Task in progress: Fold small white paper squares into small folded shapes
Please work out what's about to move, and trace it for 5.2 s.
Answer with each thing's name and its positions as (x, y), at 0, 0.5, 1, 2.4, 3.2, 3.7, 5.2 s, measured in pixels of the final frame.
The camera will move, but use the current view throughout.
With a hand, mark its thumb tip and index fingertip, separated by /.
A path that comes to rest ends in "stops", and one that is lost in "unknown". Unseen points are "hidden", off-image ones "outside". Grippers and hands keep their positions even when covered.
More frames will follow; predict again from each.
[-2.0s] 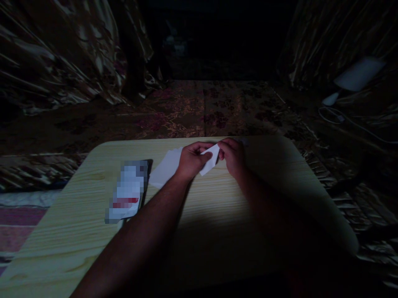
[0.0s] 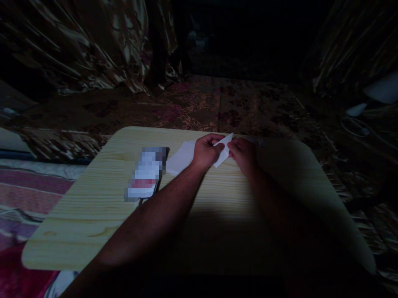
left hand: (226, 145)/(224, 139) (224, 144)/(223, 138) (223, 142)/(221, 137) (222, 142)/(218, 136) (223, 142)/(221, 137) (225, 144)/(225, 139) (230, 148)/(231, 144)
right hand: (228, 143)/(228, 148) (227, 145)/(227, 151) (226, 147)/(226, 151) (222, 149)/(225, 156) (223, 144)/(227, 156) (226, 142)/(230, 157) (233, 139)/(237, 150)

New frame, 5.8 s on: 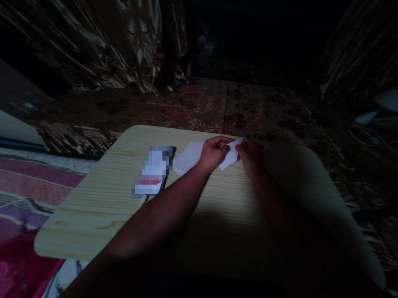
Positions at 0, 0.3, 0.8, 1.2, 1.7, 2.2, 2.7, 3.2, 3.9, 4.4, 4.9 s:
left hand: (231, 149)/(234, 142) (230, 147)/(231, 143) (230, 147)/(230, 145) (226, 142)/(227, 141) (227, 143)/(226, 143) (232, 146)/(230, 141) stops

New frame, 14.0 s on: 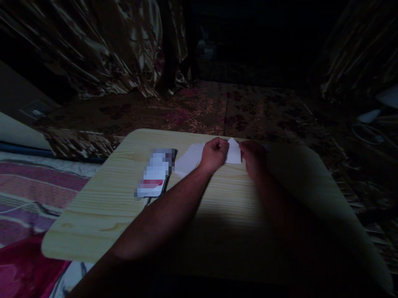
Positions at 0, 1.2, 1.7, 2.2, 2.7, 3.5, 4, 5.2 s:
folded white paper square: (234, 152) (233, 160) (231, 160) (231, 160) (231, 156) (233, 144) (233, 147) (228, 143)
left hand: (228, 142)/(227, 147) (233, 149)/(230, 153) (232, 148)/(228, 153) (232, 147)/(229, 151) (235, 147)/(230, 148) (230, 145)/(228, 139) (228, 146)/(230, 140) (233, 145)/(223, 133)

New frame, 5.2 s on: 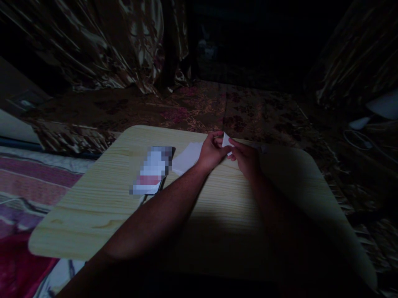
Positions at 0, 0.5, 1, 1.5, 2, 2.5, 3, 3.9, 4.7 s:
folded white paper square: (227, 144) (228, 143) (229, 140) (233, 144) (236, 149) (232, 150) (232, 151) stops
left hand: (232, 147)/(222, 135) (229, 148)/(228, 142) (229, 145)/(227, 141) (231, 147)/(230, 145) (232, 148)/(231, 148) (235, 146)/(231, 146) (233, 148)/(231, 149) (228, 148)/(226, 152) (231, 149)/(228, 152)
right hand: (232, 149)/(227, 142) (233, 147)/(235, 133) (231, 149)/(232, 149) (233, 150)/(238, 133) (230, 148)/(234, 144) (234, 148)/(237, 147) (234, 149)/(235, 149) (233, 159)/(234, 158) (234, 150)/(235, 153)

